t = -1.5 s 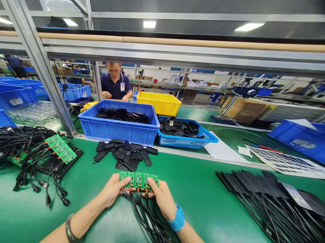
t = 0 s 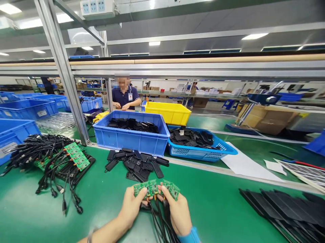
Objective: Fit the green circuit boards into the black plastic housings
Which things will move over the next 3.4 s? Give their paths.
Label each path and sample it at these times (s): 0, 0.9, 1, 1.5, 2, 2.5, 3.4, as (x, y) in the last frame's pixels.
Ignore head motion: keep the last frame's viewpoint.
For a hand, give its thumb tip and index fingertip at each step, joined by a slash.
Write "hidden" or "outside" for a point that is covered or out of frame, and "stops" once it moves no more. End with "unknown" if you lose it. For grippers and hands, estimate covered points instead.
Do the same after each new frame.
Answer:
green circuit board strip with cables: (154, 188) (155, 195) (155, 193) (155, 194) (154, 194) (158, 193) (145, 179)
left hand: (149, 187)/(152, 190) (155, 196)/(153, 203) (156, 196)/(153, 196) (153, 204)/(151, 198) (152, 201)/(146, 193) (155, 196)/(154, 196) (141, 193)/(139, 187)
right hand: (162, 186)/(159, 185) (154, 194)/(152, 193) (156, 191)/(152, 192) (151, 196)/(150, 194) (152, 194)/(154, 194) (156, 190)/(155, 193) (157, 196)/(152, 181)

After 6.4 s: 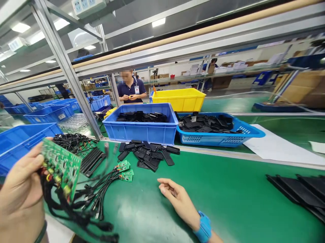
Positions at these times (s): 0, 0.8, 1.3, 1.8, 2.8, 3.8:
green circuit board strip with cables: (60, 169) (161, 180) (163, 182) (161, 181) (167, 184) (176, 185)
left hand: (61, 152)/(65, 140) (154, 178)/(156, 181) (159, 181)/(162, 185) (160, 183)/(160, 188) (164, 187)/(164, 185) (180, 210)/(173, 203)
right hand: (161, 186)/(157, 182) (171, 176)/(162, 179) (171, 175)/(165, 178) (165, 179)/(161, 181) (163, 180)/(163, 181) (173, 181)/(169, 177)

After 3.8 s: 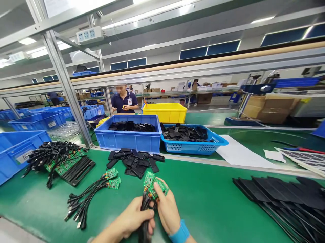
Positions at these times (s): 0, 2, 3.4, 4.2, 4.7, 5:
green circuit board strip with cables: (154, 186) (96, 162) (94, 161) stops
small green circuit board with cable: hidden (149, 184) (143, 182) (140, 186) stops
black plastic housing base: hidden (110, 152) (140, 182) (140, 187) stops
left hand: (157, 210)/(153, 206) (87, 171)/(88, 166) (139, 183)/(141, 176) (142, 181)/(144, 179) stops
right hand: (154, 184)/(151, 181) (148, 188)/(146, 194) (152, 189)/(147, 182) (150, 193)/(142, 189) (147, 192)/(143, 188) (148, 192)/(146, 192)

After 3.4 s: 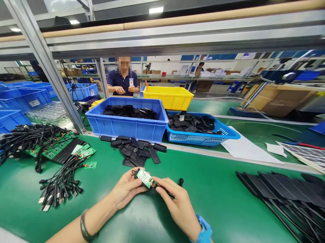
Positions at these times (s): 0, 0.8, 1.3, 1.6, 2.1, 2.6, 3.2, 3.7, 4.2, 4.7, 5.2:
small green circuit board with cable: (145, 178) (142, 181) (140, 179) (141, 181) (143, 181) (157, 173) (143, 181) (141, 182) (138, 182) (136, 178) (139, 175)
left hand: (141, 180)/(143, 170) (145, 176)/(145, 172) (144, 175)/(143, 173) (143, 175)/(144, 173) (145, 176)/(145, 171) (142, 185)/(145, 173) (146, 188)/(147, 172) (144, 176)/(144, 175) (142, 176)/(140, 173) (140, 171)/(140, 172) (146, 186)/(142, 168)
right hand: (157, 187)/(150, 178) (153, 190)/(143, 184) (150, 189)/(145, 184) (151, 188)/(149, 188) (149, 192)/(145, 180) (165, 182)/(158, 175) (152, 196)/(144, 184) (149, 193)/(148, 190) (145, 191)/(148, 208) (145, 185)/(149, 197) (157, 160)/(157, 157)

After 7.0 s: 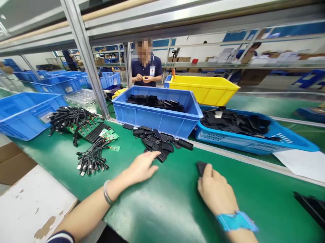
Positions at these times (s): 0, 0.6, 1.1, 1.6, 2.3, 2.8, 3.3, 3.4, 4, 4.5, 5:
black plastic housing base: (203, 170) (227, 180) stops
black plastic housing cover: (203, 168) (227, 179) stops
small green circuit board with cable: hidden hidden (121, 129) (190, 158) (170, 163) (164, 166) (161, 169) (162, 169) (159, 167) (153, 159) (164, 167)
black plastic housing base: hidden hidden (131, 127) (130, 127) (164, 168) (163, 166) (162, 169) (162, 169) (160, 167) (153, 159) (164, 167)
left hand: (157, 168)/(162, 154) (92, 135)/(95, 134) (118, 129)/(124, 127) (139, 135)/(142, 126) (166, 163)/(171, 165) (169, 171)/(168, 160) (167, 165)/(165, 163) (167, 166)/(165, 163) (165, 164)/(161, 161) (159, 158)/(157, 160) (173, 178)/(166, 161)
right hand: (202, 176)/(205, 162) (180, 176)/(177, 166) (169, 180)/(162, 177) (195, 167)/(179, 162) (181, 177)/(177, 168) (176, 180)/(168, 169) (168, 180)/(171, 190) (167, 181)/(171, 191) (165, 177)/(167, 188) (169, 161)/(166, 166) (181, 158)/(181, 144)

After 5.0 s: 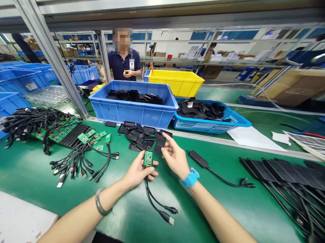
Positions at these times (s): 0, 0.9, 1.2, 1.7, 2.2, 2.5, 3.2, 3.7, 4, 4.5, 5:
black plastic housing base: (148, 159) (157, 168) (157, 170) (181, 154) (191, 159) stops
black plastic housing cover: (160, 143) (158, 165) (157, 168) (180, 153) (192, 158) stops
small green circuit board with cable: (108, 138) (108, 138) (108, 138) (108, 138) (150, 145) (171, 145) (158, 158) (153, 158) (152, 160) (156, 159) (151, 158)
black plastic housing base: hidden hidden hidden hidden hidden (143, 151) (147, 156) (144, 158) (148, 161) (152, 163) (149, 159)
left hand: (157, 168)/(150, 153) (162, 178)/(162, 160) (163, 179)/(163, 162) (127, 149)/(130, 143) (138, 152)/(140, 143) (147, 163)/(150, 154) (142, 156)/(149, 150) (143, 147)/(147, 152) (152, 164)/(152, 153) (154, 165)/(153, 153) (154, 164)/(152, 150)
right hand: (163, 148)/(162, 134) (162, 160)/(157, 157) (163, 159)/(159, 167) (183, 160)/(177, 148) (161, 160)/(153, 151) (175, 153)/(164, 153) (161, 164)/(160, 169) (168, 165)/(158, 159) (166, 171)/(154, 163) (172, 172)/(160, 162) (165, 176)/(154, 164)

